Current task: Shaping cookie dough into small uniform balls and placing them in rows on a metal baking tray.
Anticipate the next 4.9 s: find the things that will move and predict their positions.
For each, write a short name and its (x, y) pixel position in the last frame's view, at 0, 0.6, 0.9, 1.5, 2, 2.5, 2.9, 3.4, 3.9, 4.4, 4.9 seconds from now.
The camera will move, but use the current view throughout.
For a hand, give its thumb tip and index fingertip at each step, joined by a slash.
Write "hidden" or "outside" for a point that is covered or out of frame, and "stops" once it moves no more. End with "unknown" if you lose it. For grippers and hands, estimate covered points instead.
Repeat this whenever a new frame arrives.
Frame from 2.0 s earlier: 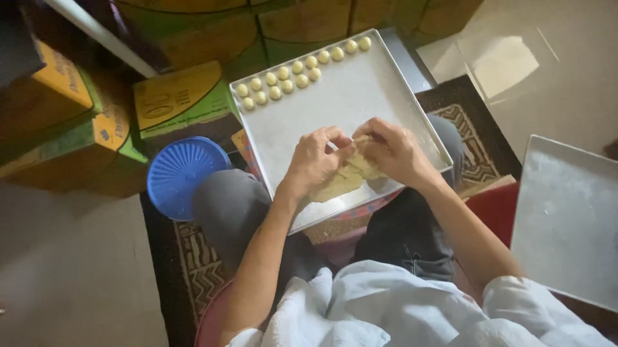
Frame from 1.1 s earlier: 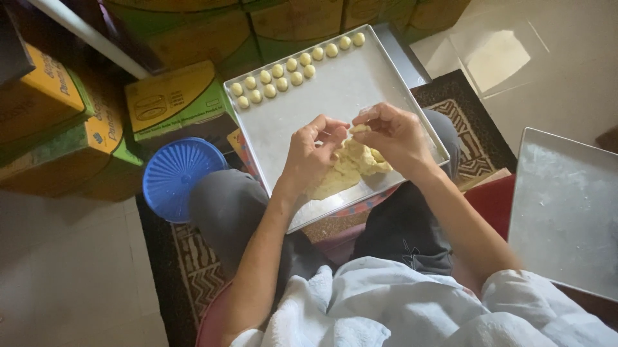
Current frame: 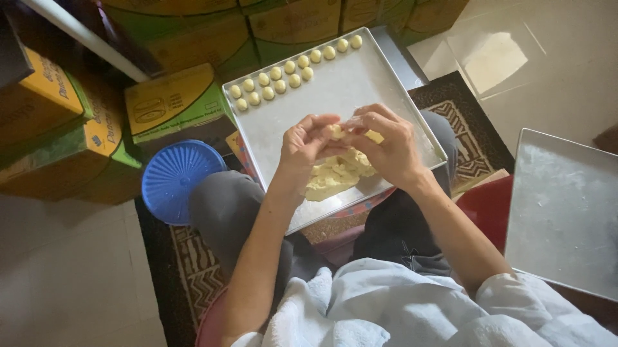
small yellow dough ball: (337, 132) (333, 132) (328, 127) (329, 127) (330, 127) hidden hidden hidden hidden hidden (291, 159)
left hand: (336, 130)/(342, 118) (341, 133)/(342, 121) (333, 126)/(333, 113) (338, 130)/(340, 117) (322, 117)/(343, 120) (283, 107)/(317, 89) (257, 107)/(305, 83) (244, 108)/(297, 79) (234, 108)/(285, 77) (256, 112)/(307, 86) (238, 112)/(280, 83)
right hand: (344, 137)/(348, 132) (340, 134)/(340, 134) (361, 121)/(364, 116) (339, 133)/(335, 120) (330, 135)/(325, 118) (313, 150)/(304, 131) (294, 186)/(276, 133) (298, 182)/(284, 130) (306, 204)/(280, 160) (300, 193)/(277, 149) (316, 197)/(296, 171)

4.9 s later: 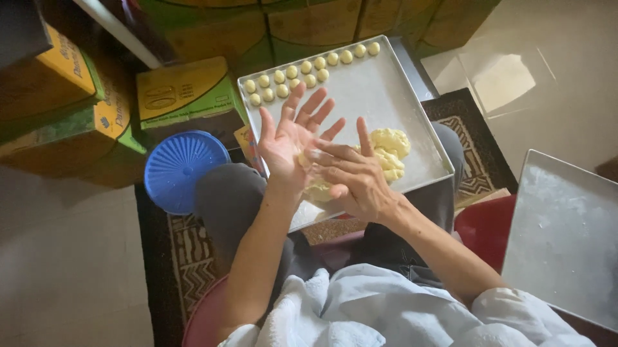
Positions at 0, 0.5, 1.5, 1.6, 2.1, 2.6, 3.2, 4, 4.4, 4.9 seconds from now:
small yellow dough ball: (305, 159) (340, 135) (345, 138) (346, 135) (346, 140) hidden hidden (310, 160) (326, 140) (342, 128)
left hand: (258, 108)/(301, 83) (324, 120)/(352, 108) (332, 121)/(353, 136) (327, 117)/(362, 134) (335, 123)/(355, 134) (275, 110)/(323, 92) (264, 112)/(314, 89) (263, 110)/(309, 87) (291, 112)/(330, 97) (319, 115)/(355, 124)
right hand: (329, 198)/(309, 171) (329, 148)/(337, 127) (332, 153)/(338, 125) (337, 148)/(343, 125) (332, 151)/(339, 129) (313, 205)/(296, 154) (306, 210)/(286, 167) (333, 181)/(312, 167) (321, 148)/(321, 131) (330, 142)/(341, 119)

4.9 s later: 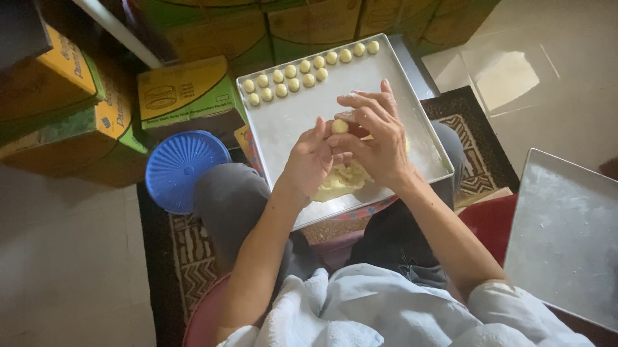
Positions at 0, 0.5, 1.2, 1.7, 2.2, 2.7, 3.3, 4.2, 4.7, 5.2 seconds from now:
small yellow dough ball: (339, 126) (323, 141) (306, 160) (312, 145) (334, 127) (338, 122) (357, 64) (333, 69) (336, 69) (340, 71)
left hand: (315, 113)/(352, 122) (293, 107)/(333, 92) (264, 109)/(307, 88) (277, 111)/(319, 93) (323, 112)/(348, 116) (308, 108)/(353, 121) (326, 119)/(346, 115) (328, 125)/(345, 119) stops
right hand: (327, 140)/(338, 117) (309, 157)/(313, 132) (325, 195)/(308, 168) (320, 159)/(309, 134) (326, 141)/(332, 111) (327, 137)/(333, 116) (357, 73)/(355, 59) (343, 74)/(334, 64) (345, 76)/(338, 65) (349, 74)/(343, 65)

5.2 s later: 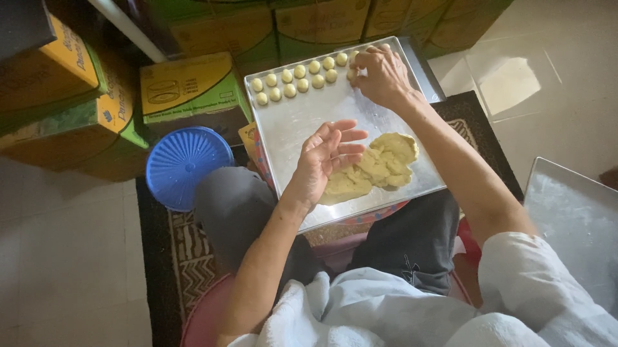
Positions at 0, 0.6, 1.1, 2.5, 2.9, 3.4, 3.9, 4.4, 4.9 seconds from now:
left hand: (341, 132)/(356, 125) (342, 131)/(357, 126) (344, 132)/(359, 124) (338, 128)/(353, 121) (339, 115)/(343, 100) (357, 142)/(360, 133) (359, 142)/(360, 133) (366, 146)/(366, 137) (377, 154)/(371, 133)
right hand: (360, 77)/(353, 68) (367, 72)/(351, 69) (381, 73)/(359, 74) (371, 68)/(355, 67) (364, 152)/(366, 142) (369, 170)/(372, 151) (357, 164)/(363, 145) (368, 151)/(372, 135) (370, 154)/(373, 137)

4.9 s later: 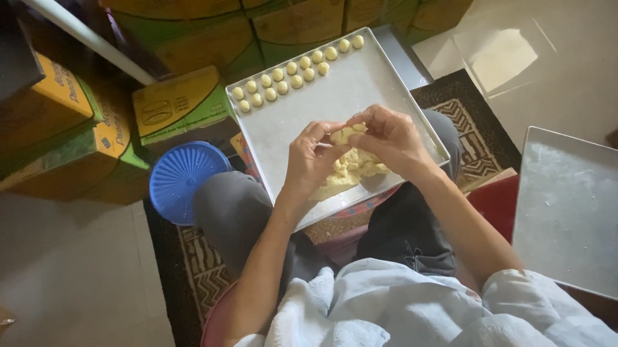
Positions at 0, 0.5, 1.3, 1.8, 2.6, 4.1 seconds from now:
small yellow dough ball: (344, 135) (346, 139) (341, 134) (328, 131) (335, 138) (332, 140)
left hand: (354, 145)/(347, 125) (347, 143)/(349, 131) (349, 141)/(344, 133) (331, 132)/(333, 123) (337, 138)/(344, 130) (326, 131)/(332, 117)
right hand: (349, 145)/(350, 128) (357, 141)/(356, 126) (350, 136)/(351, 126) (350, 153)/(350, 147) (340, 139)/(336, 131) (333, 152)/(330, 127)

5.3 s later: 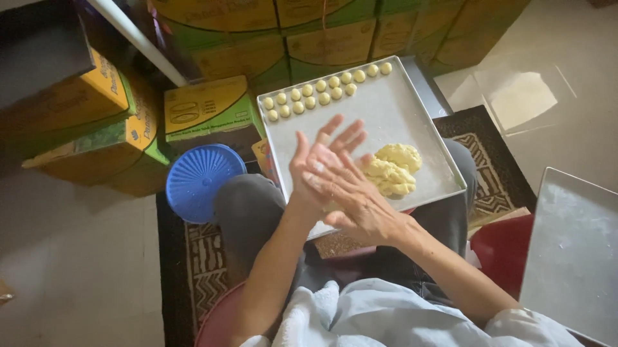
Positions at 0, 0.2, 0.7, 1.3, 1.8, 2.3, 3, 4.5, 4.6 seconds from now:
small yellow dough ball: hidden hidden hidden (324, 177) (348, 158) (357, 157) (343, 160) (323, 179) (328, 169)
left hand: (295, 130)/(340, 112) (278, 128)/(328, 106) (283, 128)/(327, 109) (283, 129)/(326, 110) (339, 142)/(358, 130) (348, 143)/(367, 152) (318, 134)/(359, 129) (288, 131)/(329, 113) (290, 133)/(333, 115)
right hand: (325, 229)/(301, 176) (326, 200)/(320, 153) (333, 219)/(313, 183) (348, 204)/(325, 183) (339, 168)/(345, 147) (339, 173)/(351, 144) (334, 173)/(335, 147) (338, 191)/(325, 185) (334, 179)/(321, 158)

